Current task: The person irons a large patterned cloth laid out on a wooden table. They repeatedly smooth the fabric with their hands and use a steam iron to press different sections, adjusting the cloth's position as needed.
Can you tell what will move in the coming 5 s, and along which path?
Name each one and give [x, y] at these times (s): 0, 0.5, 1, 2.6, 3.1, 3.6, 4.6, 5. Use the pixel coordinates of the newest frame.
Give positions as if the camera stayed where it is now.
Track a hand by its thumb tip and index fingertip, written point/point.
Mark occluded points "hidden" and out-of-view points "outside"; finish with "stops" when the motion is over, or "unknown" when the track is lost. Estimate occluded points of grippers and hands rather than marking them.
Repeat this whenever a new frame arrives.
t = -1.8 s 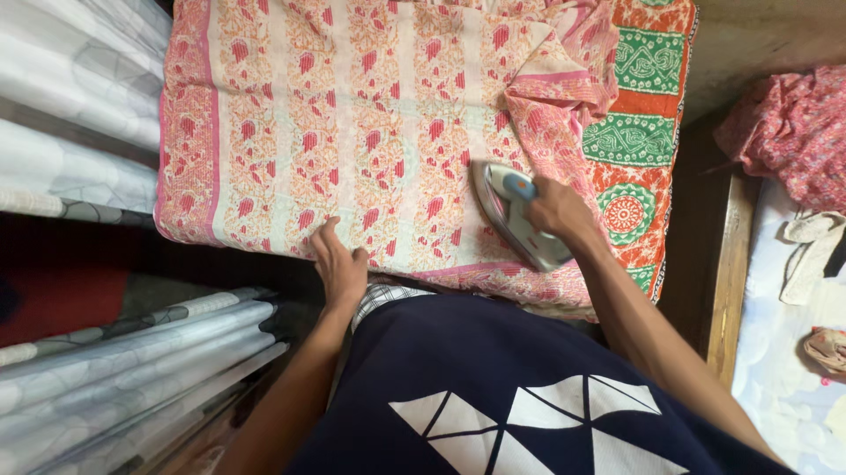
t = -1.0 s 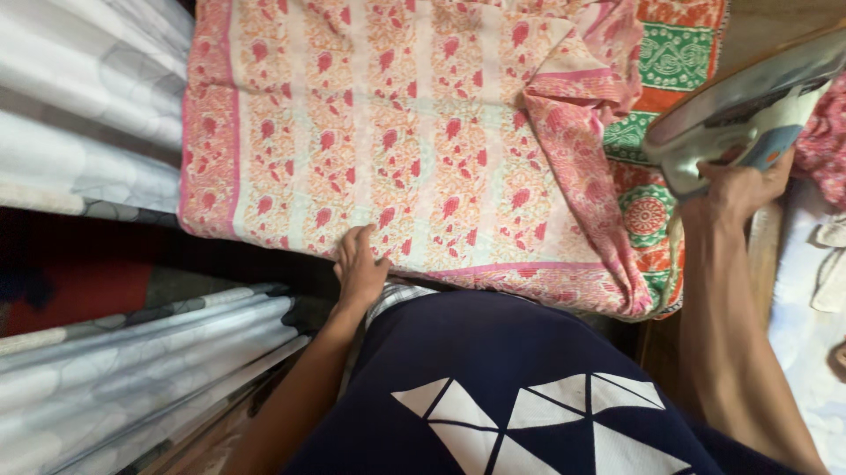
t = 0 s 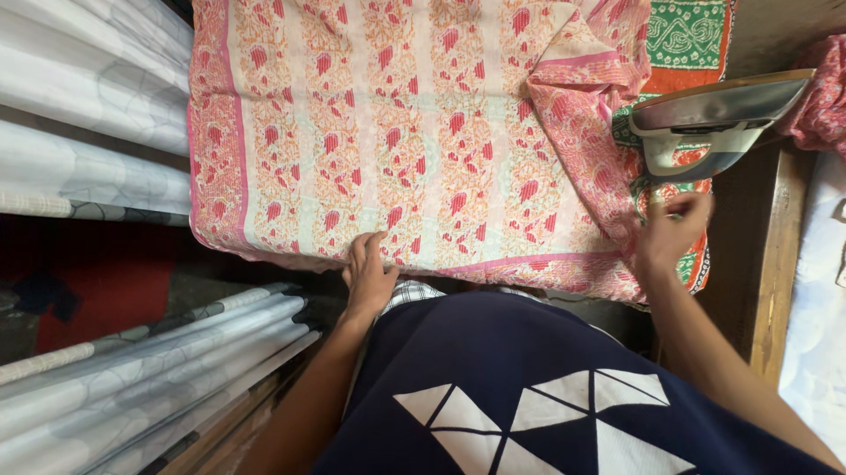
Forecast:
large pink floral cloth: [410, 139] [418, 147] [429, 156] [421, 164] [439, 152] [433, 136] stops
left hand: [398, 269]/[383, 232] [331, 253]/[320, 233] [236, 213]/[211, 205] [155, 120]/[169, 106] unknown
right hand: [650, 207]/[671, 203] [663, 226]/[668, 227] [681, 243]/[701, 241] [724, 213]/[715, 188] [766, 118]/[771, 86] [692, 36]/[688, 36] [591, 165]/[596, 149] [648, 256]/[667, 263]

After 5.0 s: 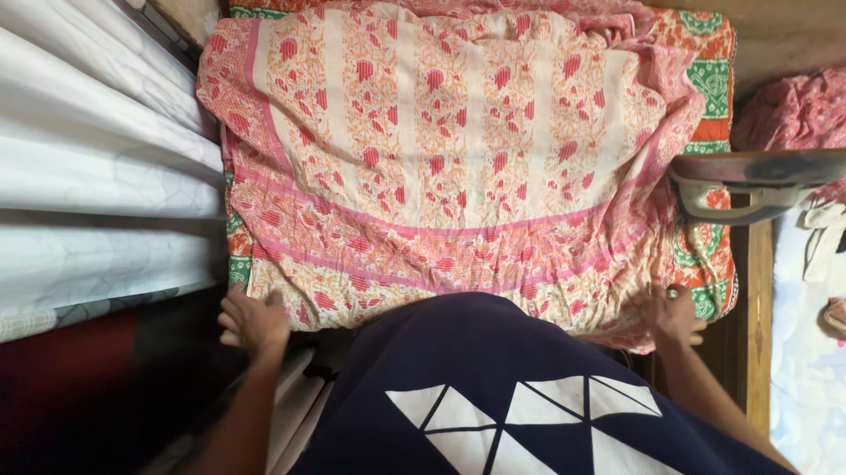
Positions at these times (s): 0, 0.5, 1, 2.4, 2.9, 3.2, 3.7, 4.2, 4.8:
white and blue clothes iron: [747, 182] [747, 182] [747, 182] [747, 182] [713, 200] [745, 194] [569, 307] [562, 279] [562, 279]
large pink floral cloth: [449, 169] [456, 189] [451, 192] [449, 196] [449, 196] [449, 196] [449, 196] [449, 196] [455, 192]
left hand: [281, 294]/[240, 285] [224, 331]/[207, 320] [289, 311]/[274, 278] [358, 277]/[339, 244] [419, 291]/[402, 250] [426, 294]/[421, 251] [422, 292]/[425, 249] [413, 296]/[416, 256] [408, 290]/[411, 255]
right hand: [653, 278]/[668, 284] [734, 337]/[754, 345] [664, 305]/[689, 300] [588, 274]/[607, 243] [681, 224]/[704, 207] [750, 227]/[761, 208] [569, 297]/[582, 285] [640, 196]/[652, 185] [682, 184]/[702, 173]

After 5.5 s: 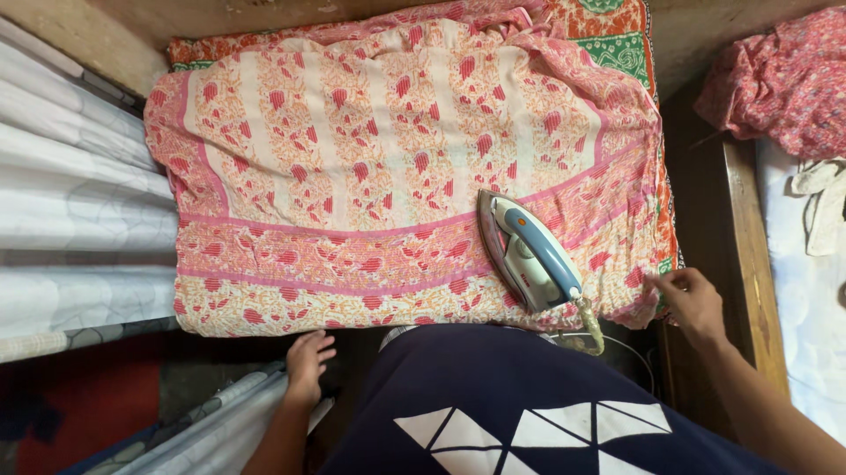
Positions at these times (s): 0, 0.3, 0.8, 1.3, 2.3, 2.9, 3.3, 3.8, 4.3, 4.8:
white and blue clothes iron: [527, 252] [527, 252] [527, 252] [544, 235] [606, 243] [607, 223] [643, 197] [561, 264] [545, 233] [549, 232]
large pink floral cloth: [407, 182] [403, 180] [418, 178] [418, 178] [418, 178] [418, 178] [418, 178] [418, 178] [418, 178] [427, 180]
left hand: [318, 333]/[323, 332] [326, 328]/[331, 326] [319, 321]/[303, 329] [404, 281]/[350, 251] [368, 278]/[330, 250] [311, 282]/[262, 263] [396, 272]/[388, 232] [283, 263]/[241, 243] [417, 284]/[405, 244] [368, 294]/[359, 258]
right hand: [654, 281]/[666, 287] [675, 273]/[678, 281] [655, 241]/[671, 233] [548, 214]/[568, 211] [612, 228]/[638, 216] [620, 204]/[643, 204] [655, 175]/[672, 180] [559, 260]/[570, 246] [561, 198]/[561, 214] [681, 220]/[685, 220]

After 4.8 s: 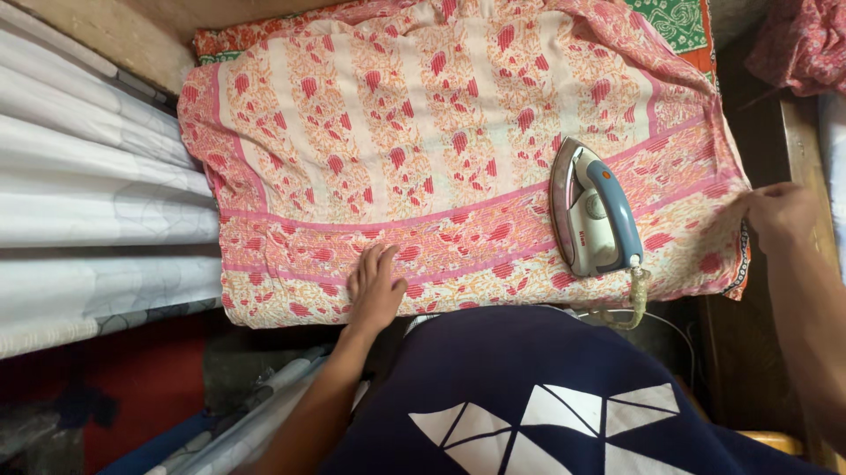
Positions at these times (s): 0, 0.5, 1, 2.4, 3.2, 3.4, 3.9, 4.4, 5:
white and blue clothes iron: [594, 211] [594, 211] [594, 211] [751, 170] [701, 192] [709, 186] [630, 269] [739, 187] [620, 251]
large pink floral cloth: [460, 165] [467, 161] [458, 173] [458, 173] [458, 173] [458, 173] [458, 173] [465, 176] [479, 180]
left hand: [403, 283]/[393, 247] [407, 284]/[394, 246] [411, 280]/[389, 247] [380, 273]/[344, 249] [365, 276]/[323, 254] [350, 281]/[313, 263] [311, 318]/[300, 328] [350, 330]/[353, 333] [320, 322]/[287, 304]
right hand: [744, 197]/[749, 198] [713, 153]/[712, 142] [700, 160]/[692, 166] [774, 161]/[813, 137] [711, 175]/[725, 178] [716, 167]/[722, 177] [638, 271]/[645, 254] [752, 172]/[760, 182] [621, 256]/[620, 239]

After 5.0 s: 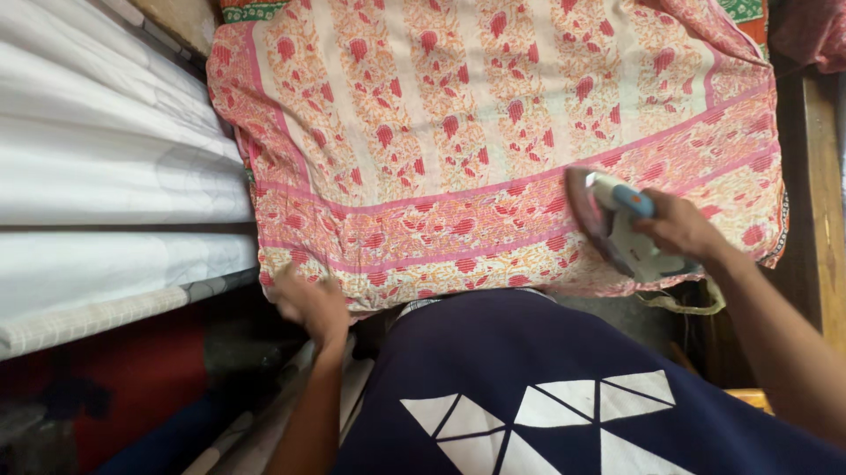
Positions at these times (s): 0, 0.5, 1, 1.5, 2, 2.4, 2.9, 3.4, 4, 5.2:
white and blue clothes iron: [625, 226] [639, 182] [599, 191] [538, 186] [499, 187] [440, 195] [398, 188] [412, 205] [336, 163] [340, 216]
large pink floral cloth: [500, 142] [500, 142] [500, 142] [500, 142] [500, 142] [456, 155] [394, 154] [394, 154] [394, 154] [407, 127]
left hand: [327, 281]/[294, 260] [323, 237]/[281, 219] [397, 222]/[390, 181] [378, 166]/[354, 133] [282, 198]/[248, 195] [262, 261]/[253, 258] [255, 270]/[242, 260] [281, 177]/[269, 151] [291, 238]/[259, 241] [266, 239]/[257, 245]
right hand: [636, 225]/[634, 211] [655, 170]/[657, 170] [615, 187]/[614, 182] [541, 182]/[551, 173] [501, 182]/[504, 168] [445, 191]/[443, 177] [391, 189]/[388, 176] [392, 211]/[410, 188] [298, 166]/[317, 147] [310, 234]/[315, 208]

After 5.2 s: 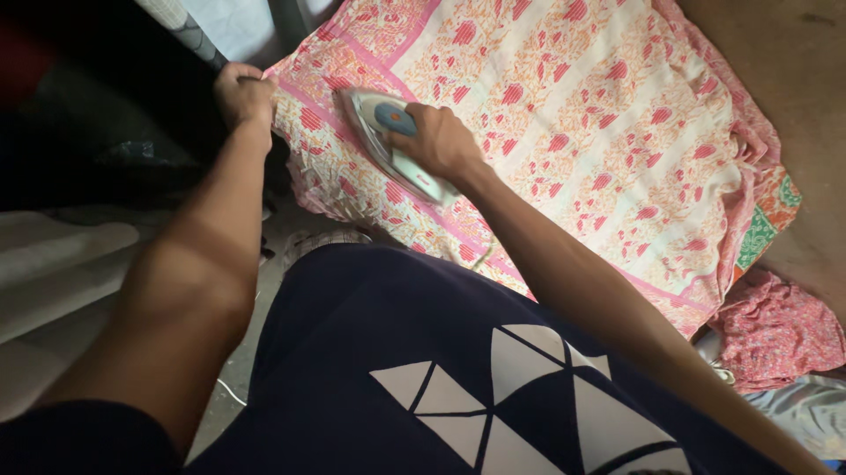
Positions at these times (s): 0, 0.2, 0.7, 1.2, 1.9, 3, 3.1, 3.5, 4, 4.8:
white and blue clothes iron: [394, 142] [377, 110] [377, 59] [417, 154] [422, 51] [582, 282] [596, 303] [648, 354] [673, 352] [607, 316]
large pink floral cloth: [531, 139] [527, 134] [531, 119] [524, 125] [496, 189] stops
left hand: [277, 79]/[261, 75] [271, 84]/[259, 72] [295, 111]/[266, 97] [257, 117]/[235, 103] [322, 114]/[255, 98] [336, 151]/[300, 98] [334, 154]/[299, 101] [327, 156]/[298, 101] [438, 255]/[440, 211] [434, 265]/[431, 214]
right hand: [385, 140]/[403, 120] [364, 95]/[384, 82] [363, 38]/[378, 33] [417, 164]/[426, 139] [412, 10]/[426, 30] [600, 275]/[598, 287] [621, 296]/[617, 310] [684, 350]/[681, 361] [704, 346]/[698, 351] [608, 320]/[607, 302]

